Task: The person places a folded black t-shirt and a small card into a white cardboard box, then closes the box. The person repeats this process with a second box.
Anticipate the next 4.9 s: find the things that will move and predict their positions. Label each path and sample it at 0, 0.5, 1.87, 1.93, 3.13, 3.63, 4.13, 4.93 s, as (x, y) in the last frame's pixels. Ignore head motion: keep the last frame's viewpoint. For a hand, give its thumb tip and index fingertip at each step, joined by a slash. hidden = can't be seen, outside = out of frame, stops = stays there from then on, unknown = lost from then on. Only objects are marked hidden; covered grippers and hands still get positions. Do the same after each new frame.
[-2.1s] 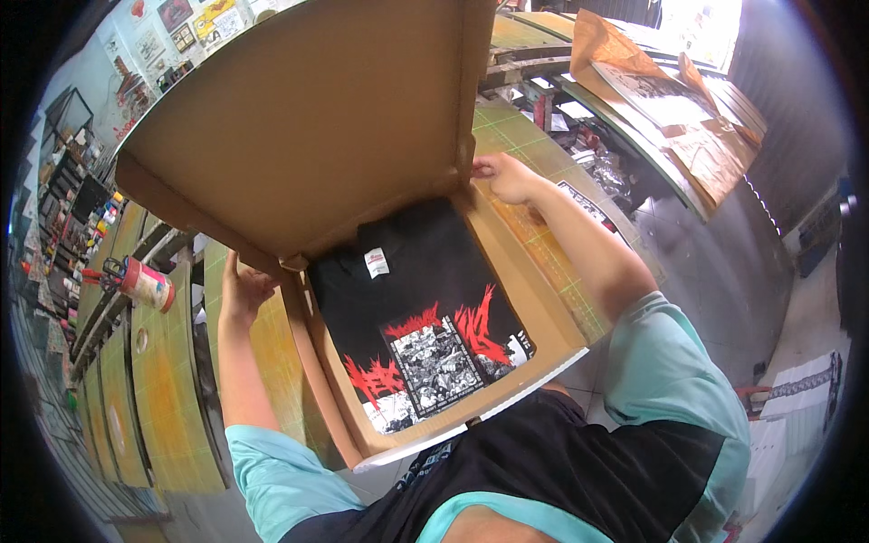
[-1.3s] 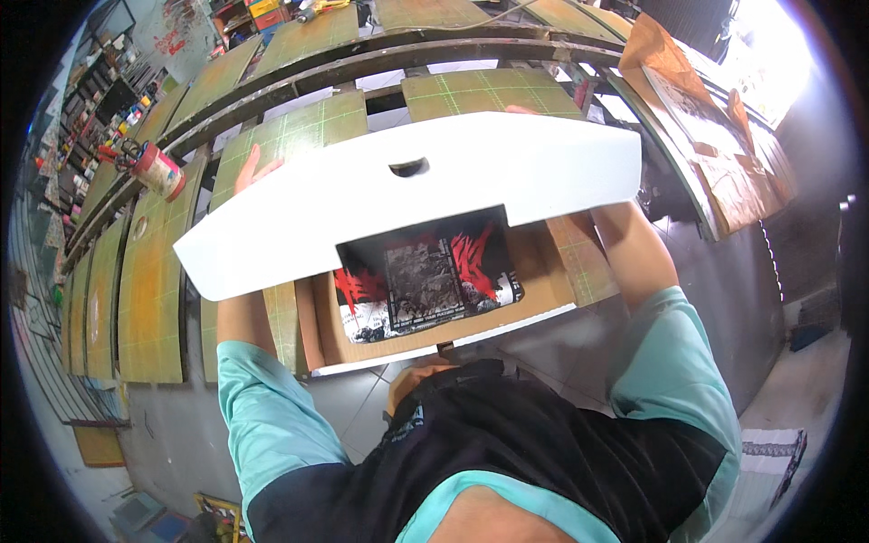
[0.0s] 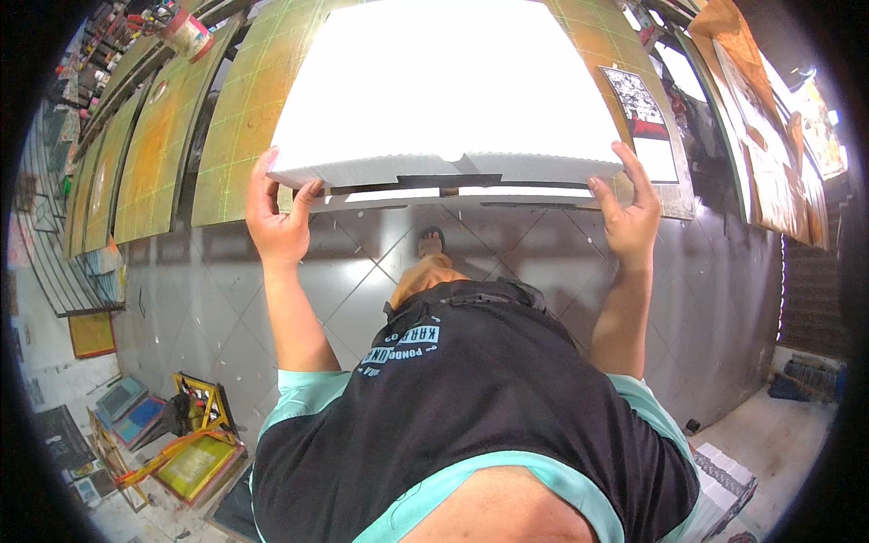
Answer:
white cardboard box: (441, 92) (451, 93) (449, 118) stops
printed label card with yellow backing: (642, 119) (642, 119) (642, 119) (642, 119) (642, 119) (631, 124) (652, 117) (487, 281)
left hand: (315, 181)/(275, 148) (327, 182)/(290, 155) (297, 194)/(300, 178) (299, 193)/(301, 177) (456, 215)/(452, 184) (454, 210)/(456, 179) (471, 221)/(460, 183) (433, 271)/(443, 262)
right hand: (595, 180)/(612, 143) (591, 180)/(607, 154) (593, 179)/(593, 170) (593, 179)/(593, 170) (630, 170)/(677, 154) (640, 162)/(680, 153) (677, 164)/(681, 145) (516, 267)/(505, 259)

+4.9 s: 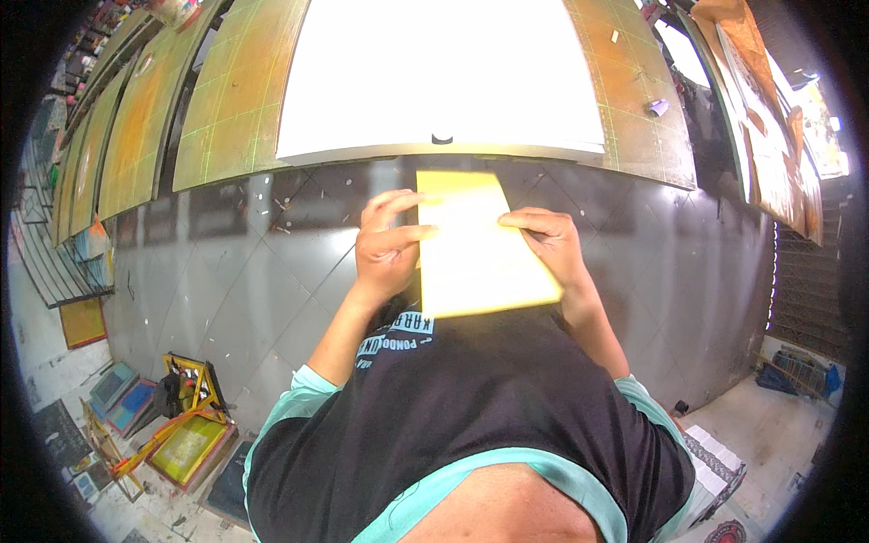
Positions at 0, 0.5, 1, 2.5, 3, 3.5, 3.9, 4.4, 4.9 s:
printed label card with yellow backing: (478, 244) (452, 255) (483, 265) (447, 226) (477, 261) (498, 263) (509, 266) (493, 260) (480, 269)
left hand: (421, 230)/(431, 219) (347, 152)/(386, 162) (341, 153)/(385, 175) (350, 219)/(370, 218) (322, 145)/(387, 166) (343, 140)/(407, 160) (281, 172)/(305, 174) (277, 157)/(315, 165) (253, 157)/(307, 153)
right hand: (509, 227)/(498, 219) (488, 233)/(481, 223) (506, 249)/(502, 238) (476, 234)/(498, 201) (485, 257)/(492, 246) (512, 274)/(520, 263) (522, 271)/(528, 266) (508, 256)/(515, 258) (502, 275)/(504, 262)

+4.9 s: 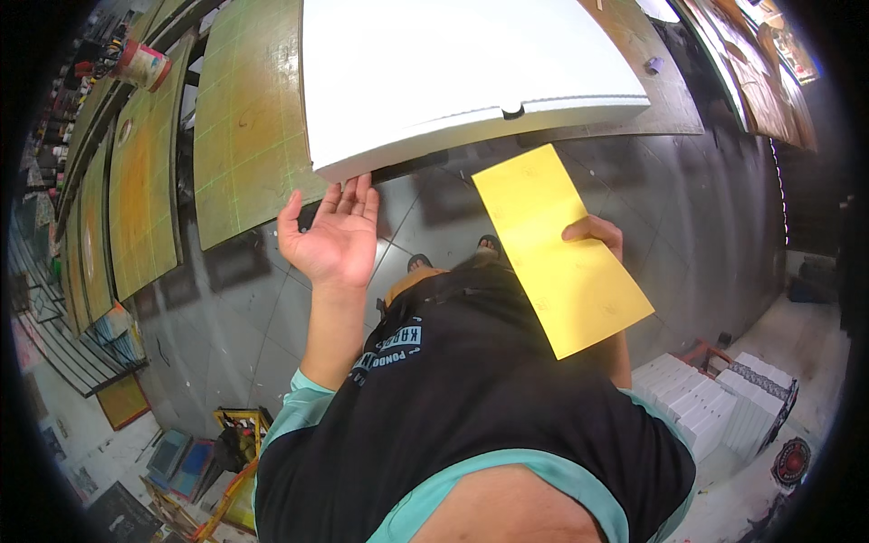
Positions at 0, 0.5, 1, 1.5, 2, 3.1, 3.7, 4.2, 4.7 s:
printed label card with yellow backing: (559, 251) (506, 220) (504, 218) (479, 228) (453, 137) (485, 125) (478, 124) (498, 121) (477, 127)
left hand: (292, 192)/(340, 177) (289, 194)/(340, 174) (296, 202)/(345, 186) (290, 205)/(345, 184) (356, 204)/(380, 191) (438, 143)/(450, 143) (411, 142)/(448, 153) (374, 160)/(384, 159) (384, 166)/(398, 167)
right hand: (572, 252)/(567, 240) (505, 211)/(503, 201) (502, 202)/(498, 192) (476, 209)/(470, 196) (482, 155)/(486, 168) (518, 136)/(494, 146) (507, 124)/(488, 144) (528, 129)/(509, 136) (519, 118)/(498, 116)

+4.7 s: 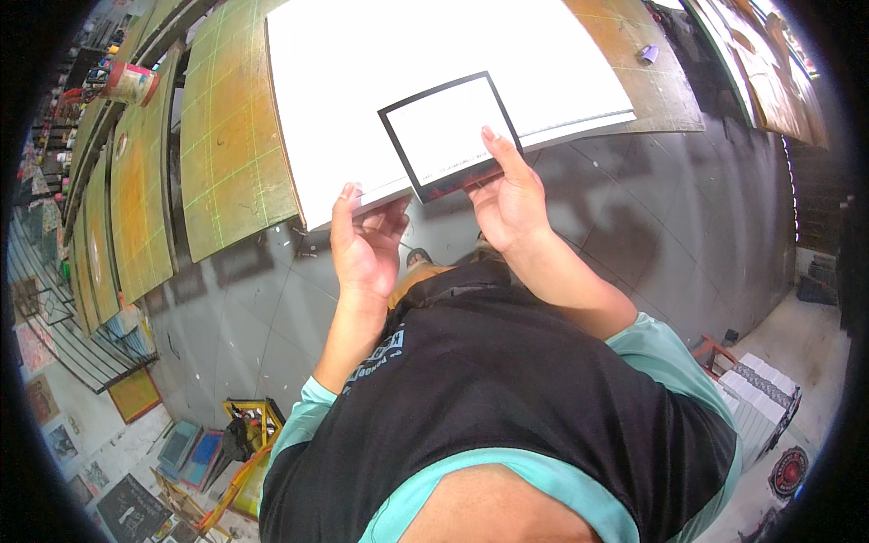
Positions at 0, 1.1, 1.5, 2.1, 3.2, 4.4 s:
white cardboard box: (432, 84) (434, 69) (353, 65) (135, 299) (113, 285) (119, 302)
printed label card with yellow backing: (451, 140) (469, 140) (453, 151) (193, 321) (145, 314) (147, 341)
left hand: (354, 188)/(373, 183) (360, 184)/(373, 169) (350, 229)/(363, 213) (189, 375)/(191, 368) (135, 331)/(139, 325) (130, 337)/(140, 327)
right hand: (494, 129)/(476, 124) (477, 145)/(468, 138) (452, 183)/(447, 160) (198, 339)/(197, 312) (146, 323)/(150, 316) (147, 340)/(156, 326)

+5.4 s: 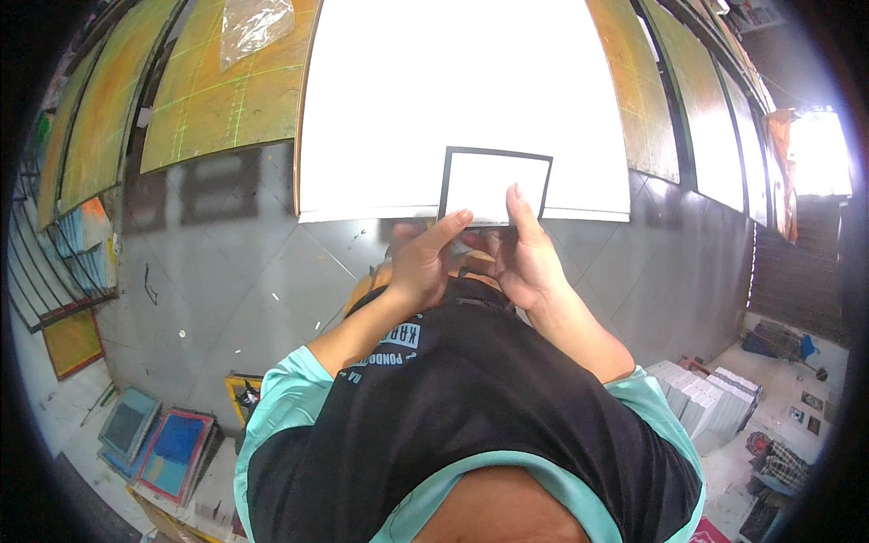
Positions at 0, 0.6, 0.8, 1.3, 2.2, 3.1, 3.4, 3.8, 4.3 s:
white cardboard box: (462, 102) (463, 105) (460, 102) (459, 93) (455, 43) stops
printed label card with yellow backing: (494, 190) (482, 180) (486, 179) (474, 175) (461, 112) (459, 111) (461, 113) (469, 109) (472, 103)
left hand: (458, 210)/(467, 203) (455, 195)/(460, 184) (426, 200)/(459, 184) (413, 213)/(466, 185) (415, 138)/(456, 122) (430, 139)/(458, 127) (418, 134)/(453, 118) (427, 155)/(457, 144) (201, 167)/(193, 158)
right hand: (509, 194)/(477, 205) (492, 243)/(489, 196) (501, 229)/(498, 178) (499, 208)/(483, 169) (479, 136)/(470, 101) (477, 151)/(469, 98) (475, 156)/(470, 98) (481, 155)/(471, 93) (482, 154)/(472, 93)

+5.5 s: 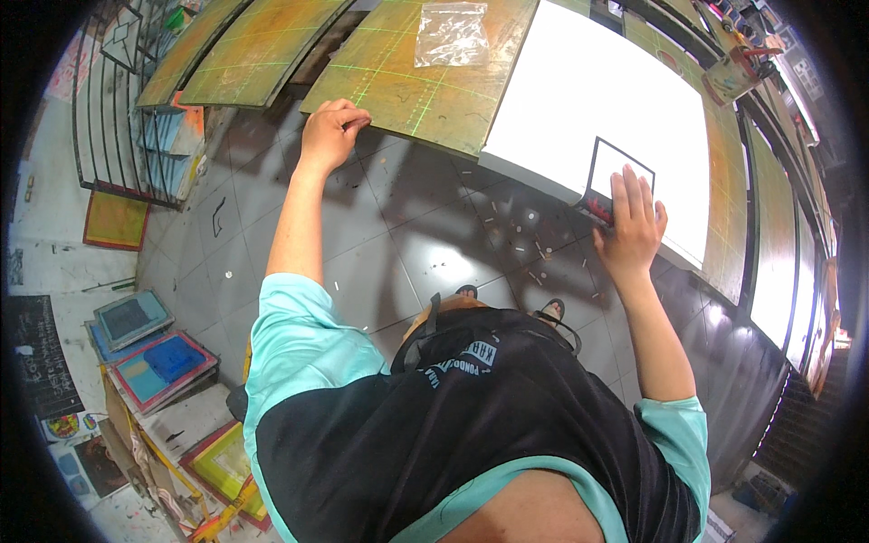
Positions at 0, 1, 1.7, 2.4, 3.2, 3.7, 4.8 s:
small piece of clear tape: (361, 122) (613, 126) (611, 146) (613, 148) (615, 138) (610, 146) hidden
left hand: (364, 122)/(366, 117) (612, 123)/(614, 119) (613, 141)/(615, 141) (610, 149)/(611, 147) (614, 137)/(620, 135) (608, 146)/(610, 146) (609, 167)/(612, 142)
right hand: (603, 227)/(615, 176) (591, 225)/(606, 176) stops

